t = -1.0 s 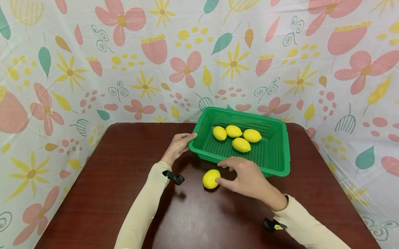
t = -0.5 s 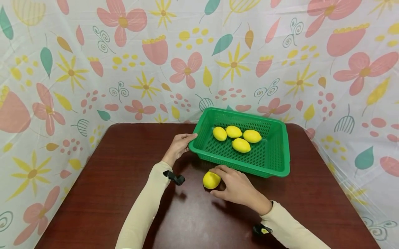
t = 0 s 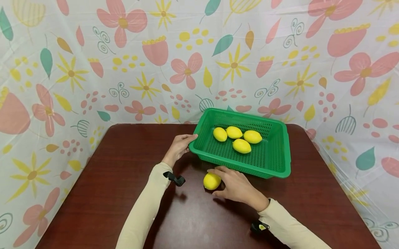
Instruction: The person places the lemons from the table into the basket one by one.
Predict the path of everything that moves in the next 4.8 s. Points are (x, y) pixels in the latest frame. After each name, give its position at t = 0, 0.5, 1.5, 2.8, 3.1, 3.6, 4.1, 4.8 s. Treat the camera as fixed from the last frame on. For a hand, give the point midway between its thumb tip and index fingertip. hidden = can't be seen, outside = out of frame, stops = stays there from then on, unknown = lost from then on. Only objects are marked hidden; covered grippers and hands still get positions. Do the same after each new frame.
yellow lemon: (212, 181) (212, 180) (213, 178) (223, 157) (228, 145) (229, 142) (228, 139) (223, 145)
right hand: (216, 183) (218, 182) (218, 180) (228, 159) (234, 147) (234, 141) (234, 139) (228, 145)

